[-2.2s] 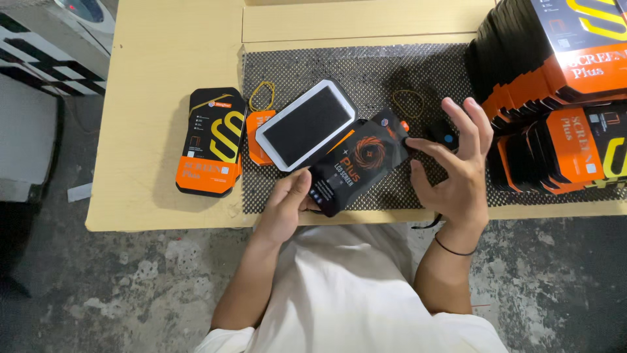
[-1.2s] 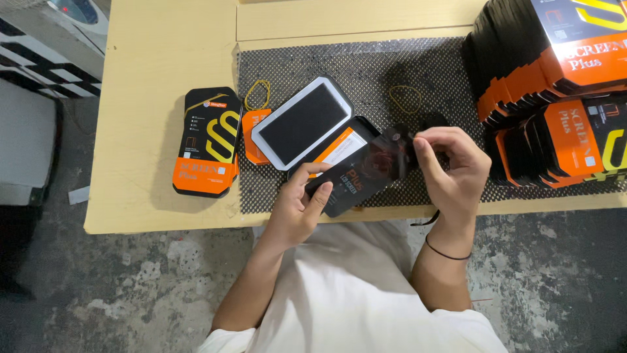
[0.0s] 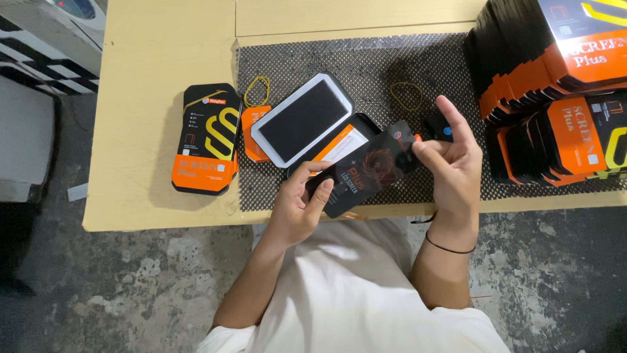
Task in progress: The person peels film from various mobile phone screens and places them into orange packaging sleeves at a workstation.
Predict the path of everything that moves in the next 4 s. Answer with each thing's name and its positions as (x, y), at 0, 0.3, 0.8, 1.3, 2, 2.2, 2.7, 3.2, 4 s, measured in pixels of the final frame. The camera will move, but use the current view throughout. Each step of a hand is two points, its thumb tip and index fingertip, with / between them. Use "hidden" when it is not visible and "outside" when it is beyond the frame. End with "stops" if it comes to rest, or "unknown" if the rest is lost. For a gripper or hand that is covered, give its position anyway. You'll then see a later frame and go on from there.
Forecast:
phone screen with orange-red back: (366, 171) (368, 180) (382, 188) (376, 147) (351, 145) (353, 142) (367, 133) (365, 137) (388, 127)
left hand: (326, 185)/(331, 170) (323, 182)/(331, 166) (341, 213)/(360, 191) (355, 215)/(347, 169) (333, 187)/(345, 206) (346, 191)/(355, 203) (362, 197)/(360, 202) (362, 196)/(364, 199) (361, 241)/(361, 212)
right hand: (421, 145)/(445, 103) (415, 161)/(418, 143) (386, 172)/(399, 160) (370, 154)/(371, 159) (349, 159)/(350, 150) (349, 158)/(350, 146) (360, 149)/(362, 139) (355, 153)/(360, 139) (384, 139)/(387, 134)

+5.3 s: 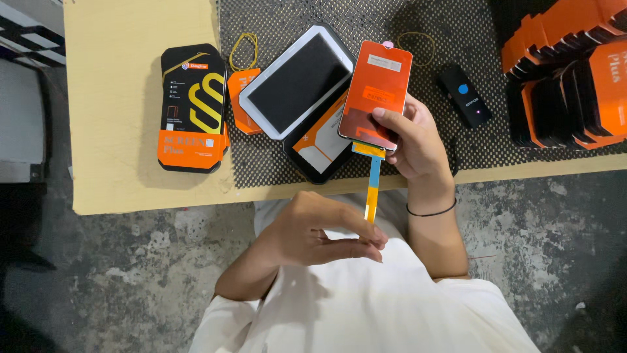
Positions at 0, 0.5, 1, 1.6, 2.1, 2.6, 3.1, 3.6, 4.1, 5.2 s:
phone screen with orange-red back: (376, 96) (359, 108) (326, 152) (329, 156) (375, 115) (347, 138) (300, 110) (292, 93) (290, 90) (306, 108)
black handheld barcode scanner: (465, 95) (465, 95) (465, 95) (465, 95) (465, 95) (465, 95) (461, 94) (438, 133) (433, 168) (445, 96)
left hand: (377, 254)/(382, 241) (366, 199)/(371, 184) (347, 193)/(345, 180) (349, 194)/(326, 187) (323, 212)/(314, 124) (346, 176)/(345, 133) (327, 154)/(306, 112) (322, 138)/(286, 101) (318, 136)/(284, 100) (331, 154)/(307, 106)
right hand: (372, 108)/(372, 102) (362, 120)/(356, 113) (346, 145)/(334, 172) (347, 146)/(340, 178) (384, 134)/(367, 126) (377, 156)/(340, 114) (454, 108)/(471, 92) (417, 137)/(426, 121) (411, 168)/(421, 159) (442, 109)/(459, 82)

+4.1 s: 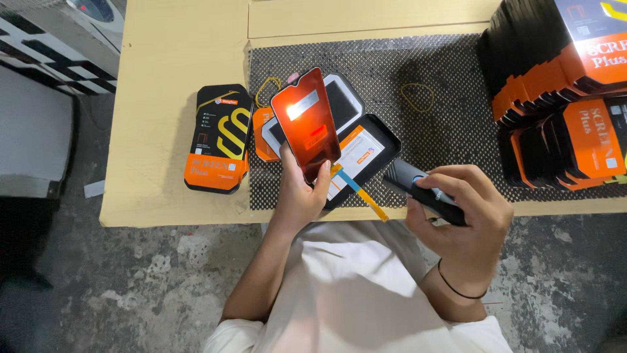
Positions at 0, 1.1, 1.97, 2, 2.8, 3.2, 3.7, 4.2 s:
phone screen with orange-red back: (307, 125) (320, 140) (372, 168) (371, 165) (384, 149) (353, 156) (349, 163) hidden
black and yellow screen box: (347, 137) (347, 137) (347, 137) (347, 137) (347, 137) (327, 139) (344, 158) (350, 163)
black handheld barcode scanner: (426, 192) (440, 136) (446, 143) stops
left hand: (328, 165)/(301, 133) (339, 181)/(321, 139) (350, 230)/(354, 170) (349, 225)/(353, 168) (306, 178)/(312, 162) (281, 161)/(264, 149) (294, 172)/(284, 153) (346, 202)/(332, 162)
right hand: (409, 193)/(418, 186) (438, 147)/(452, 125) (397, 152)/(396, 129) (398, 151)/(397, 129) (409, 144)/(421, 124) (367, 152)/(395, 120) (374, 156)/(400, 127) (376, 158)/(400, 130)

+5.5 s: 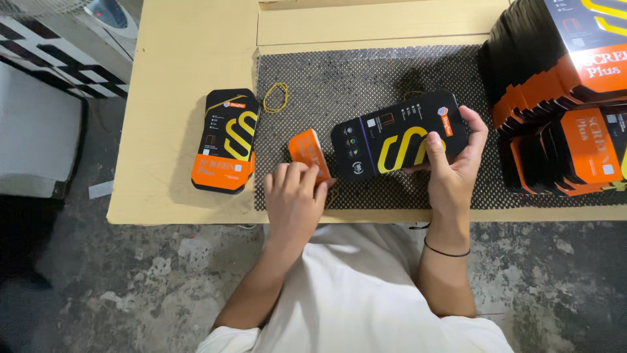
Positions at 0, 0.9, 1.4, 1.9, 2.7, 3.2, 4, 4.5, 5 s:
black and yellow screen box: (398, 137) (379, 142) (383, 146) (491, 120) outside (596, 145) stops
orange packaging sleeve: (310, 155) (320, 167) (338, 168) (414, 154) (596, 146) (590, 147) stops
black and yellow screen box: (226, 139) (226, 139) (226, 139) (226, 139) (232, 135) (224, 142) (222, 147) (352, 153) (376, 152)
orange packaging sleeve: (220, 172) (220, 172) (220, 172) (220, 172) (230, 170) (223, 175) (204, 183) (322, 188) (333, 193)
left hand: (328, 185)/(316, 170) (353, 201)/(317, 132) (366, 196)/(341, 132) (385, 228)/(356, 142) (255, 158)/(213, 148) (251, 168)/(207, 152) (229, 173)/(207, 157) (354, 200)/(324, 151) (369, 211)/(329, 159)
right hand: (433, 134)/(463, 108) (412, 142)/(437, 113) (416, 146)/(443, 116) (460, 162)/(498, 133) outside outside/(597, 226) (447, 152)/(438, 150) (385, 150)/(401, 116) (417, 145)/(439, 120)

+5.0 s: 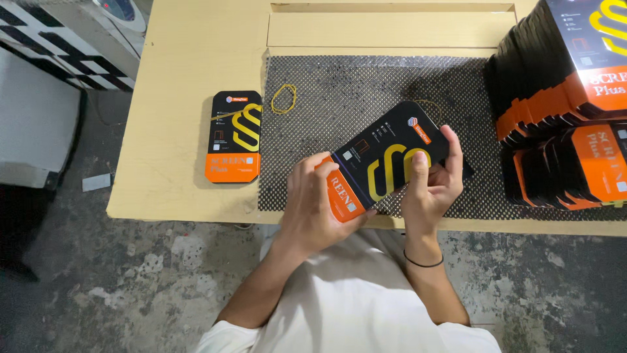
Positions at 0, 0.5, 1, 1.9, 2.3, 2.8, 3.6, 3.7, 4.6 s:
black and yellow screen box: (387, 157) (403, 157) (419, 155) (366, 156) (344, 143) (338, 141) stops
orange packaging sleeve: (342, 196) (348, 196) (269, 91) (277, 89) stops
black phone screen with printed film: hidden hidden hidden hidden (354, 165) (356, 164) (382, 153) (381, 155) (361, 149)
left hand: (376, 216)/(339, 162) (387, 221)/(343, 178) (310, 129)/(303, 95) (358, 195)/(337, 154) (299, 139)/(289, 121) (357, 211)/(328, 150) (353, 186)/(345, 159) (353, 186)/(351, 169) (346, 198)/(332, 168)
right hand: (425, 152)/(449, 129) (449, 156)/(477, 138) (459, 141)/(477, 119) (376, 174)/(408, 140) (377, 158)/(393, 144) (375, 159)/(397, 140) (416, 152)/(444, 122) (412, 154)/(440, 124) (427, 209)/(429, 205)

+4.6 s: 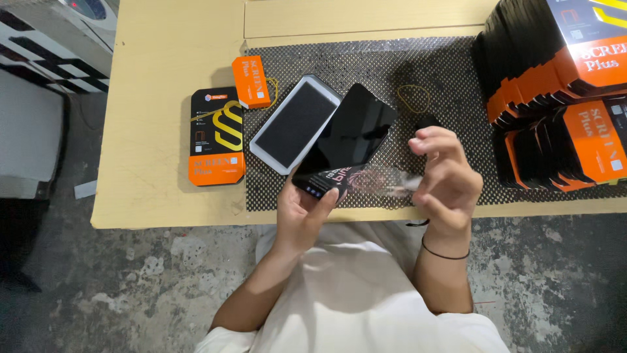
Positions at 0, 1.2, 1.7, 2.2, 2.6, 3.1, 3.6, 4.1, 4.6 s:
black phone screen with printed film: (346, 140) (369, 156) (347, 179) (344, 182) (341, 183) (336, 166) (367, 204) (376, 172) (374, 177)
left hand: (333, 191)/(317, 161) (348, 228)/(333, 178) (313, 244)/(305, 194) (305, 241)/(302, 192) (300, 239)/(298, 191) (311, 227)/(310, 171) (336, 192)/(351, 190) (338, 149)/(340, 163) (338, 146)/(356, 154)
right hand: (416, 199)/(418, 194) (451, 148)/(458, 149) (436, 203)/(440, 196) (427, 218)/(429, 210) (422, 226)/(423, 218) (409, 188)/(414, 184) (415, 152)/(421, 161) (435, 119)/(437, 123) (436, 122)/(438, 127)

